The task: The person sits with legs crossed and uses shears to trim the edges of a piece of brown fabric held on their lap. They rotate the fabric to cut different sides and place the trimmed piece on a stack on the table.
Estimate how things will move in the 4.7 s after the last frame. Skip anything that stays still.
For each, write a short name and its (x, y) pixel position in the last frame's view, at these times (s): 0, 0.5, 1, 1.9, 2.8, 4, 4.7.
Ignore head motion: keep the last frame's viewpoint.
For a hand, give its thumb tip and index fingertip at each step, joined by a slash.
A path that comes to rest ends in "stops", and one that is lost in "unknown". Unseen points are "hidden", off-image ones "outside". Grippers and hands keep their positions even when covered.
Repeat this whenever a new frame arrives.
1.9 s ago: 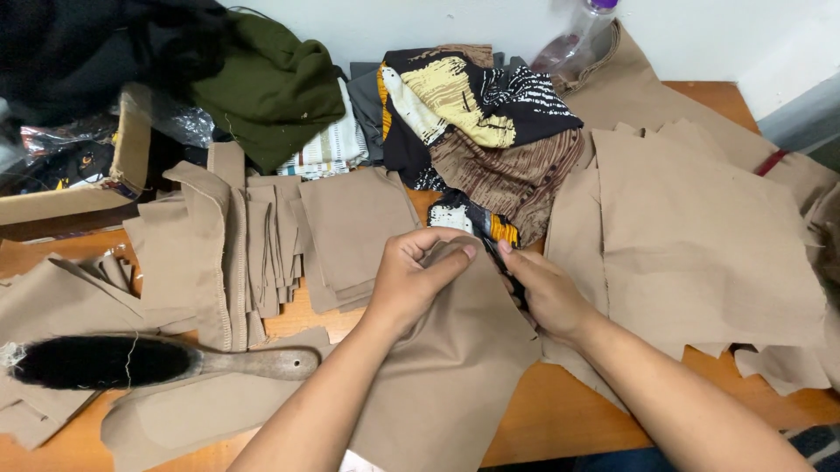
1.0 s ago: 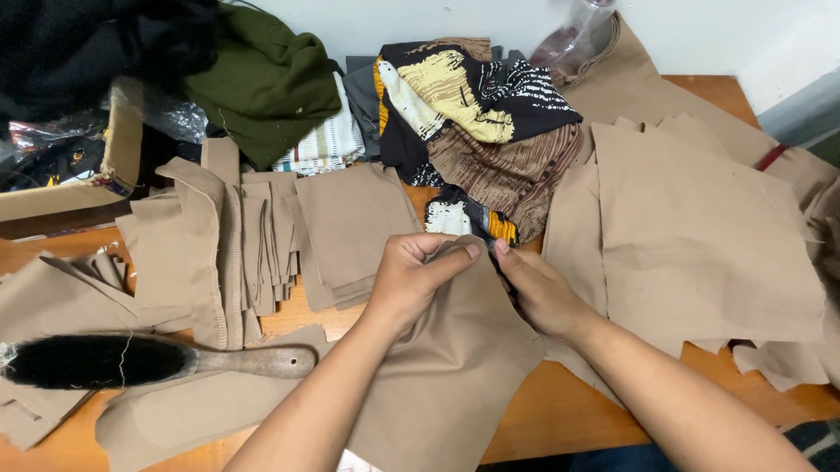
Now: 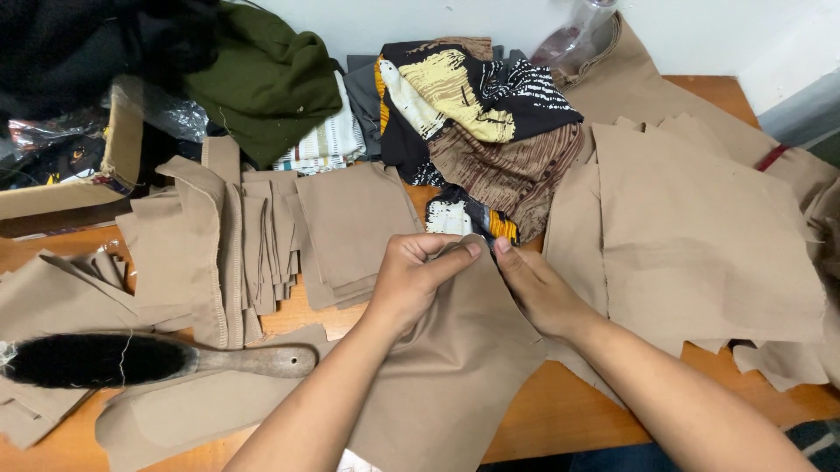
small black shears: (500, 265) (511, 251) (510, 252) (513, 276) (507, 273) (510, 274) (502, 264)
left hand: (483, 250)/(483, 243) (480, 246)/(480, 253) (469, 238)/(475, 256) (487, 253)/(484, 246) (488, 253)/(486, 248) (473, 258)/(472, 256) (475, 257)/(475, 255)
right hand: (498, 232)/(455, 269) (477, 256)/(482, 263) (478, 266)/(491, 267) (494, 247)/(465, 263) (506, 252)/(469, 273) (505, 254)/(470, 267) (503, 243)/(461, 273)

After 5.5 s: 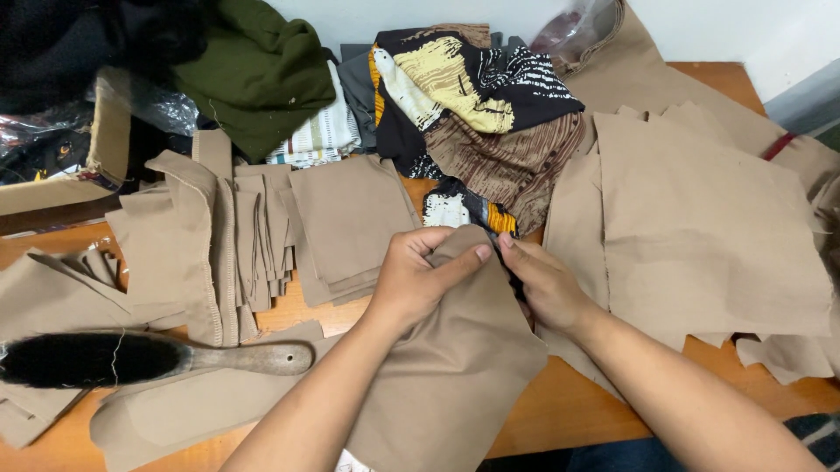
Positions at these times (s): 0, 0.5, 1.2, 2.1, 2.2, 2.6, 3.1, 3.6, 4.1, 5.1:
left hand: (481, 255)/(480, 249) (486, 252)/(485, 246) (482, 250)/(481, 245) (490, 249)/(487, 243) (491, 252)/(487, 245) (490, 250)/(487, 246) (480, 246)/(486, 249) (478, 250)/(483, 251) (477, 253)/(483, 256) (463, 251)/(475, 266)
right hand: (501, 228)/(477, 269) (500, 222)/(468, 270) (509, 230)/(477, 264) (499, 225)/(461, 269) (501, 229)/(459, 268) (500, 223)/(468, 274) (498, 232)/(499, 283) (496, 238)/(494, 287) stops

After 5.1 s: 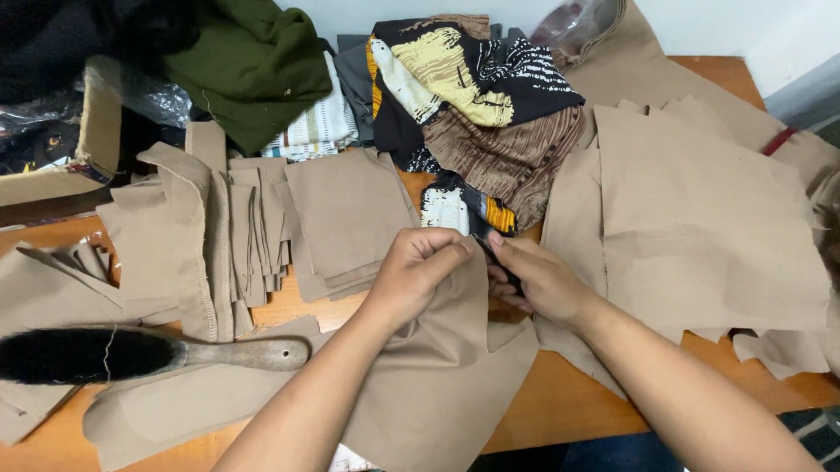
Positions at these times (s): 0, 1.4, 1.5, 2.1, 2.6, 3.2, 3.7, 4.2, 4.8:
brown fabric piece: (441, 367) (442, 367) (442, 367) (443, 369) (440, 370) (481, 316) (400, 309) (407, 382) (403, 376)
small black shears: (500, 265) (500, 267) (500, 267) (493, 259) (511, 237) (601, 192) (679, 243) outside outside
left hand: (462, 246)/(473, 261) (467, 248)/(475, 269) (469, 248)/(477, 269) (468, 248)/(471, 271) (475, 259)/(480, 264) (477, 300)/(484, 278) (309, 337)/(300, 305) (474, 277)/(481, 272) outside
right hand: (493, 232)/(490, 283) (492, 233)/(488, 286) (493, 234)/(489, 284) (493, 232)/(499, 283) (474, 251)/(472, 238) (580, 179)/(584, 174) (618, 240)/(596, 188) outside/(479, 455) outside

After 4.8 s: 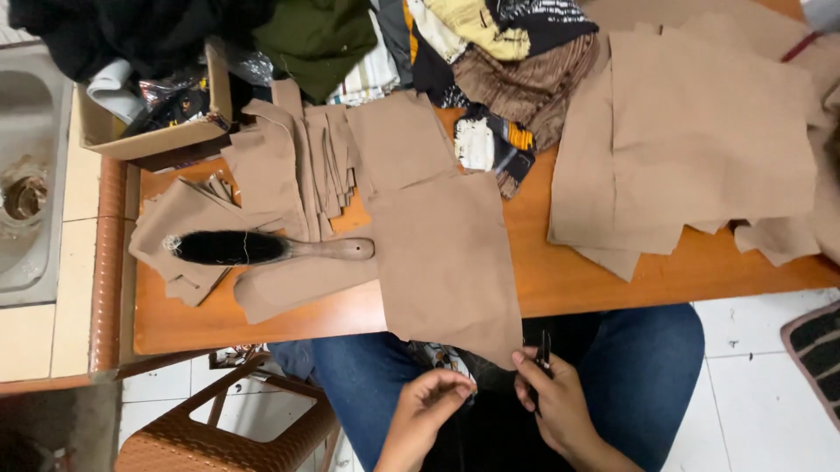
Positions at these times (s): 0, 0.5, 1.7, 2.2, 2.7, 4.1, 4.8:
small black shears: (543, 361) (553, 360) (545, 400) stops
left hand: (468, 387)/(475, 385) (434, 390)/(435, 383) (531, 371)/(508, 380) (536, 372)/(520, 388) (536, 374)/(519, 390) (526, 368)/(505, 397) (527, 368)/(514, 398)
right hand: (516, 356)/(518, 353) (524, 361)/(526, 359) (548, 373)/(533, 411) stops

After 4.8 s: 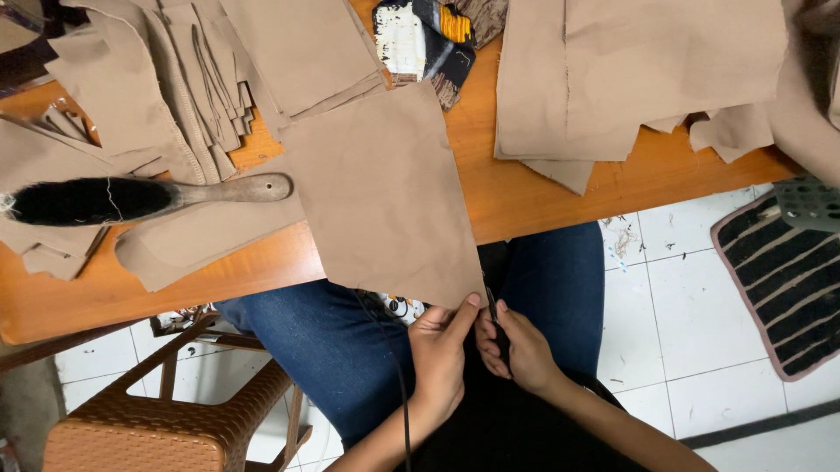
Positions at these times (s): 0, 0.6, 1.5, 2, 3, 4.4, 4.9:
small black shears: (497, 324) (497, 323) (491, 300) (495, 319) stops
left hand: (475, 299)/(461, 332) (484, 300)/(479, 308) (484, 304)/(479, 308) (472, 295)/(471, 314) (480, 300)/(480, 314) stops

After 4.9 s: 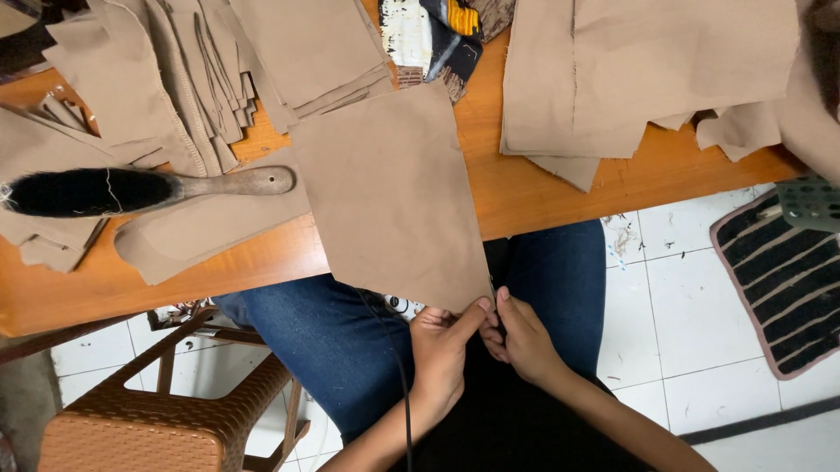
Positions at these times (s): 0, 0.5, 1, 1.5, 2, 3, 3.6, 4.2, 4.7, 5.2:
brown fabric piece: (394, 194) (395, 193) (396, 195) (396, 196) (397, 202) (398, 204) (399, 207) stops
small black shears: (497, 309) (495, 296) (495, 294) (494, 294) (498, 298) (496, 290) (496, 286) (496, 277) (502, 292) (498, 279)
left hand: (488, 302)/(486, 310) (488, 302)/(487, 308) (489, 303)/(488, 314) (490, 303)/(489, 316) (494, 308)/(497, 312) (496, 312)/(495, 311) (497, 313)/(499, 315) (498, 316)/(494, 292) (500, 317)/(502, 320) (499, 321)/(490, 292)
right hand: (501, 289)/(493, 330) (500, 288)/(491, 327) (499, 289)/(493, 331) (501, 286)/(494, 328) (501, 282)/(495, 336) (501, 280)/(491, 328) (501, 276)/(493, 325) (502, 275)/(490, 324) (505, 273)/(489, 318) (502, 268)/(475, 295)

